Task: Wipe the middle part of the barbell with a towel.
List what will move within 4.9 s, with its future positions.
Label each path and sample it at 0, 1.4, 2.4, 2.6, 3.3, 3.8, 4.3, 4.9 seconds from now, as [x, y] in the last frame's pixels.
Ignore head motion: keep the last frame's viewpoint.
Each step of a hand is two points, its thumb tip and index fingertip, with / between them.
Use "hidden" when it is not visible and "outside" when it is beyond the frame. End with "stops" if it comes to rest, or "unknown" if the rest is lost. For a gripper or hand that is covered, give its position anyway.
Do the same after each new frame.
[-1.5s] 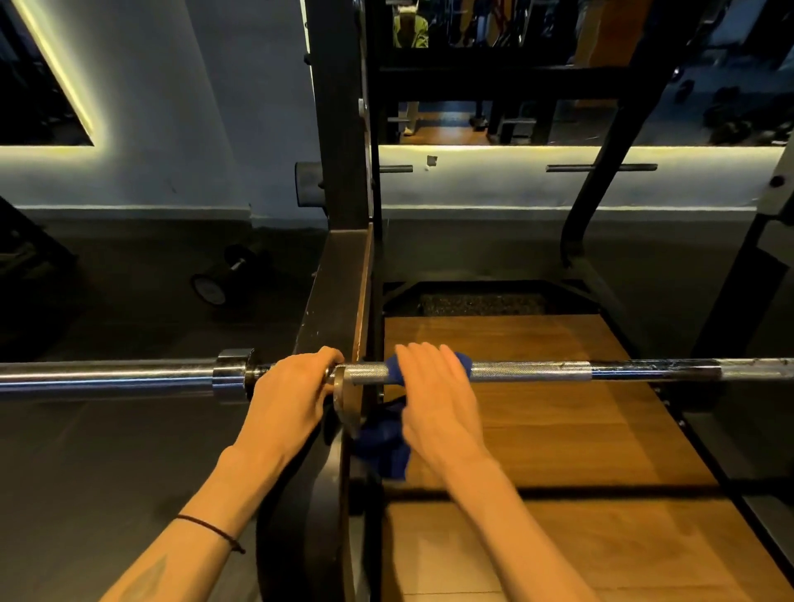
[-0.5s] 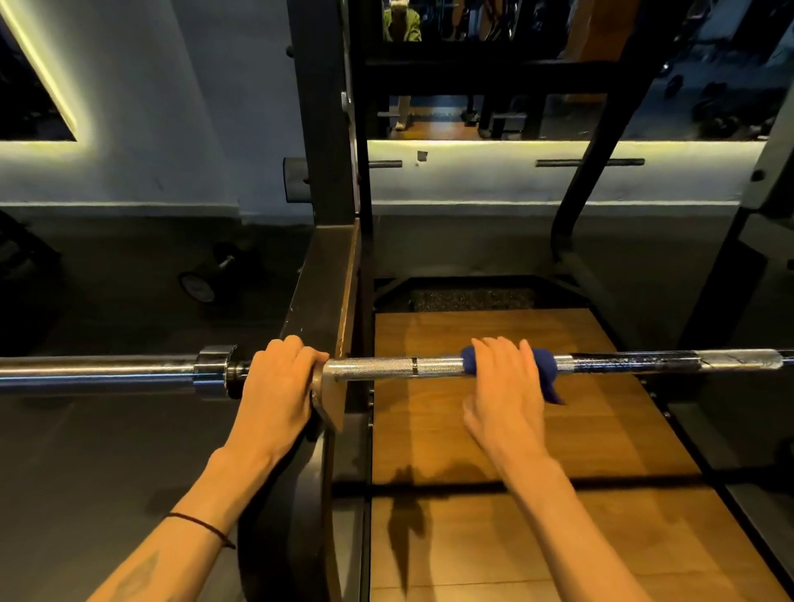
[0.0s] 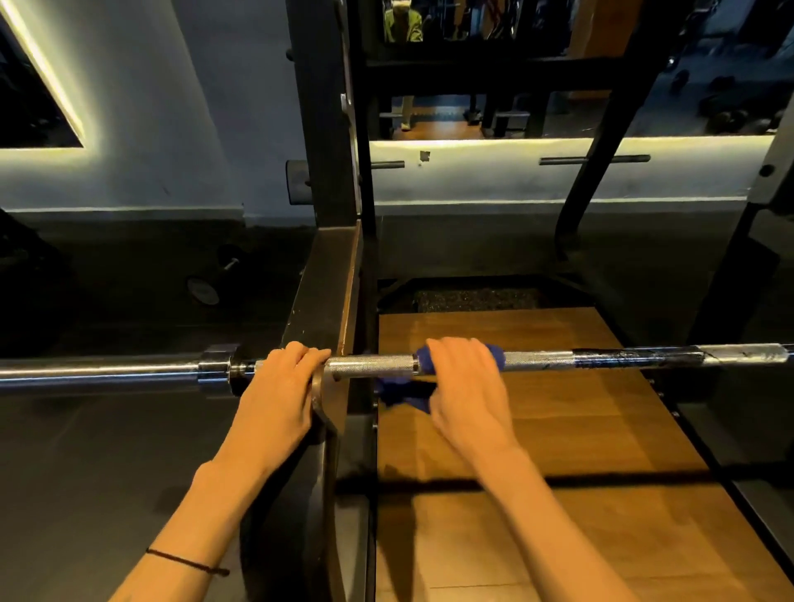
blue towel: [428, 372] [505, 409] [553, 395] [519, 414] [500, 446] [572, 406] [578, 371] [599, 381]
steel barbell: [744, 355] [756, 359] [762, 357] [762, 356] [770, 360] [766, 358] [771, 358] [779, 359]
left hand: [322, 395]/[330, 353] [426, 387]/[426, 364] [429, 395]/[428, 359] [432, 369]/[430, 341] [457, 379]/[451, 373] [469, 374]/[449, 363] [477, 381]/[454, 358] [471, 370]/[455, 355]
right hand: [418, 389]/[424, 363] [514, 401]/[512, 365] [462, 406]/[465, 381] [492, 414]/[481, 379] [473, 413]/[464, 376] [467, 409]/[472, 372] [499, 395]/[501, 363] [515, 395]/[516, 355]

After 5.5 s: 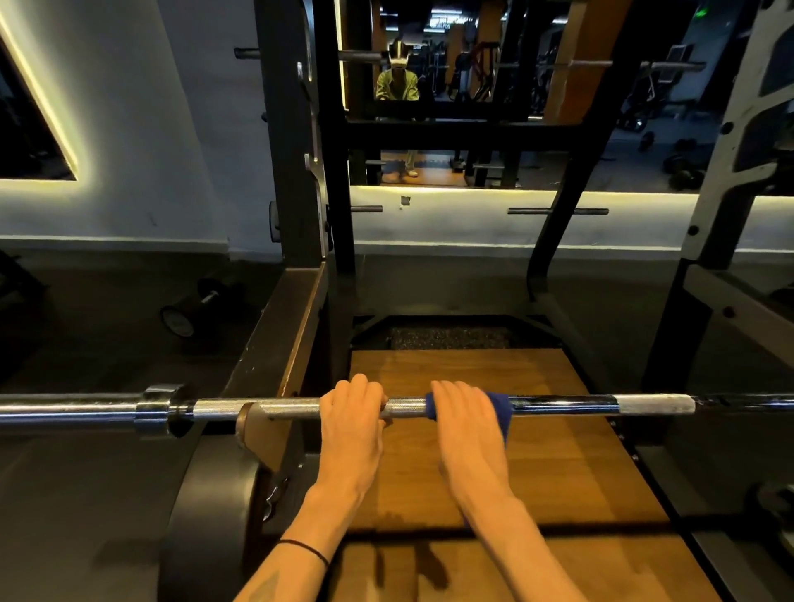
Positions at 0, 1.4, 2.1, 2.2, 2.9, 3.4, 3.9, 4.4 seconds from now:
blue towel: [494, 410] [505, 479] [492, 487] [537, 425] [477, 483] [475, 413] [422, 410] [511, 434]
left hand: [387, 431]/[384, 414] [378, 421]/[370, 405] [393, 401]/[393, 385] [389, 399]/[391, 382] [380, 426]/[385, 397] [378, 429]/[385, 397] [373, 428]/[385, 390] [408, 399]/[402, 385]
right hand: [436, 438]/[433, 399] [493, 430]/[487, 419] [472, 432]/[467, 397] [483, 435]/[476, 401] [439, 419]/[454, 389] [411, 441]/[423, 401] [420, 446]/[418, 396] [451, 438]/[448, 391]

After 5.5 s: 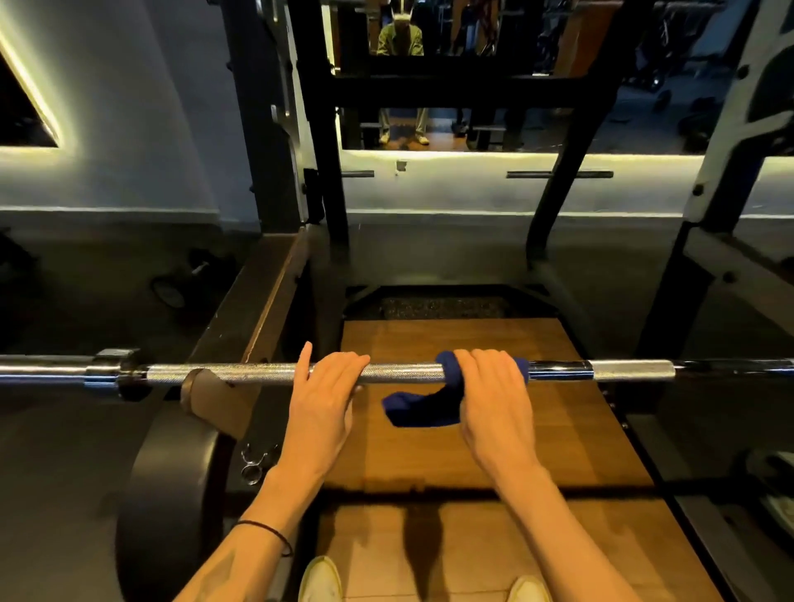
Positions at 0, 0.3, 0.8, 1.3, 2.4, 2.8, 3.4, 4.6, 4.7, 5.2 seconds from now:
blue towel: [447, 397] [468, 424] [516, 382] [465, 404] [463, 388] [472, 385] [476, 403] [496, 435] [517, 387] [492, 432]
left hand: [351, 391]/[361, 358] [371, 383]/[369, 363] [375, 381]/[367, 366] [365, 382]/[360, 371] [388, 381]/[391, 361] [392, 383]/[392, 360] [400, 384]/[392, 359] [415, 378]/[408, 362] [415, 378]/[408, 363] [413, 384]/[407, 367]
right hand: [458, 396]/[455, 373] [397, 401]/[395, 365] [456, 388]/[455, 373] [483, 390]/[479, 370] [402, 398]/[402, 369] [477, 390]/[471, 373] [487, 388]/[480, 372] [508, 398]/[500, 371] [497, 394]/[489, 379] [510, 399]/[506, 371]

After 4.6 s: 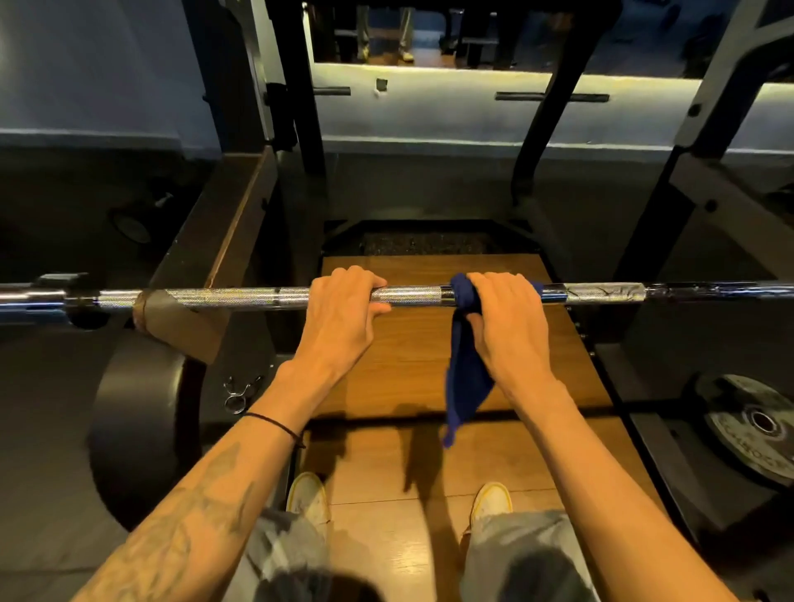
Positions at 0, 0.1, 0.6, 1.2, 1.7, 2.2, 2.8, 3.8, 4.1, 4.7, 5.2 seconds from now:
blue towel: [469, 354] [491, 308] [466, 352] [464, 344] [410, 323] [443, 296] [491, 294] [422, 304] [508, 342] [473, 352] [490, 293]
left hand: [389, 299]/[382, 284] [389, 299]/[381, 285] [387, 306]/[380, 288] [407, 294]/[389, 280] [400, 303]/[398, 283] [392, 309]/[391, 288] [387, 298]/[390, 293] [389, 309]/[380, 292] [420, 307]/[396, 287] [427, 305]/[426, 291] [434, 302]/[426, 291]
right hand: [482, 319]/[476, 292] [472, 315]/[464, 300] [485, 320]/[482, 292] [477, 312]/[478, 286] [433, 317]/[432, 296] [416, 318]/[418, 296] [456, 303]/[459, 296] [424, 323]/[428, 291] [491, 307]/[495, 295] [478, 310]/[477, 299] [446, 310]/[444, 288]

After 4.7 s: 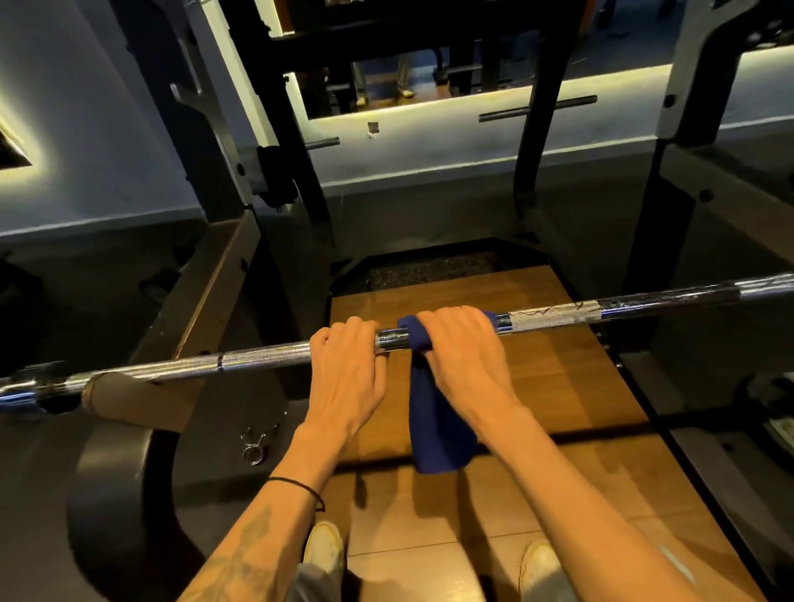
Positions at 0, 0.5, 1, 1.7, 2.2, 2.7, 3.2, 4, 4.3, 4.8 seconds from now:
blue towel: [432, 395] [444, 331] [547, 327] [546, 334] [518, 390] [454, 350] [483, 325] [454, 344] [544, 375] [555, 341]
left hand: [379, 352]/[376, 338] [384, 349]/[374, 338] [401, 344]/[382, 334] [402, 322]/[386, 339] [447, 309]/[424, 310] [445, 327]/[426, 336] [445, 337]/[430, 327] [441, 335]/[426, 330] [450, 336]/[427, 323] [460, 325]/[450, 323]
right hand: [434, 350]/[429, 339] [401, 353]/[396, 331] [497, 346]/[489, 329] [477, 338]/[473, 327] [518, 346]/[512, 329] [467, 352]/[465, 331] [458, 339]/[452, 322] [453, 344]/[448, 329] [531, 345]/[521, 332] [501, 344]/[496, 323]

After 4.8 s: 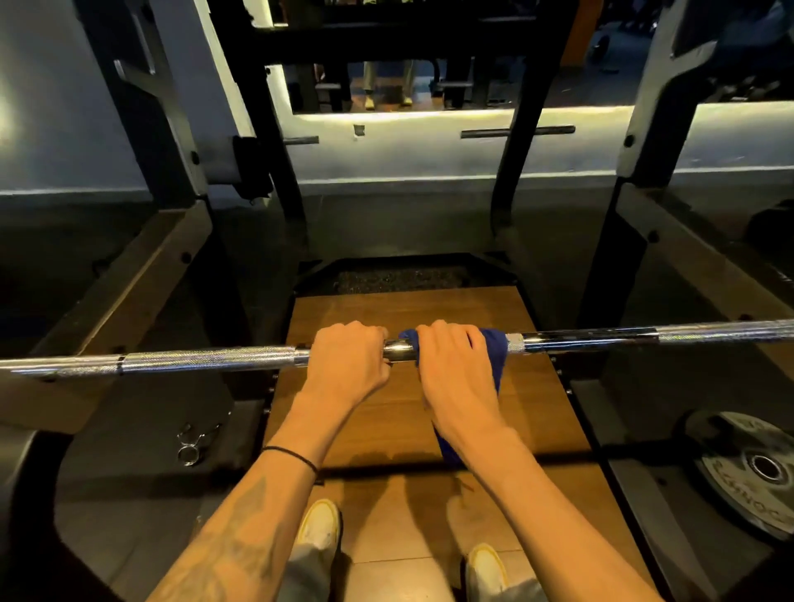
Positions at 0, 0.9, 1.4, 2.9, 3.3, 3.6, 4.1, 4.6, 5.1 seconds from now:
blue towel: [478, 370] [422, 395] [476, 355] [435, 359] [575, 385] [456, 352] [546, 369] [520, 431] [460, 395]
left hand: [387, 345]/[377, 341] [407, 350]/[382, 349] [390, 360]/[387, 341] [412, 347]/[391, 351] [401, 361]/[397, 341] [409, 356]/[395, 348] [427, 345]/[400, 353] [423, 352]/[403, 346] [421, 351]/[402, 343]
right hand: [426, 368]/[422, 346] [426, 369]/[420, 352] [406, 360]/[402, 330] [414, 347]/[420, 331] [479, 344]/[485, 330] [407, 353]/[414, 328] [442, 350]/[455, 321] [506, 341]/[520, 316] [465, 339]/[477, 313]

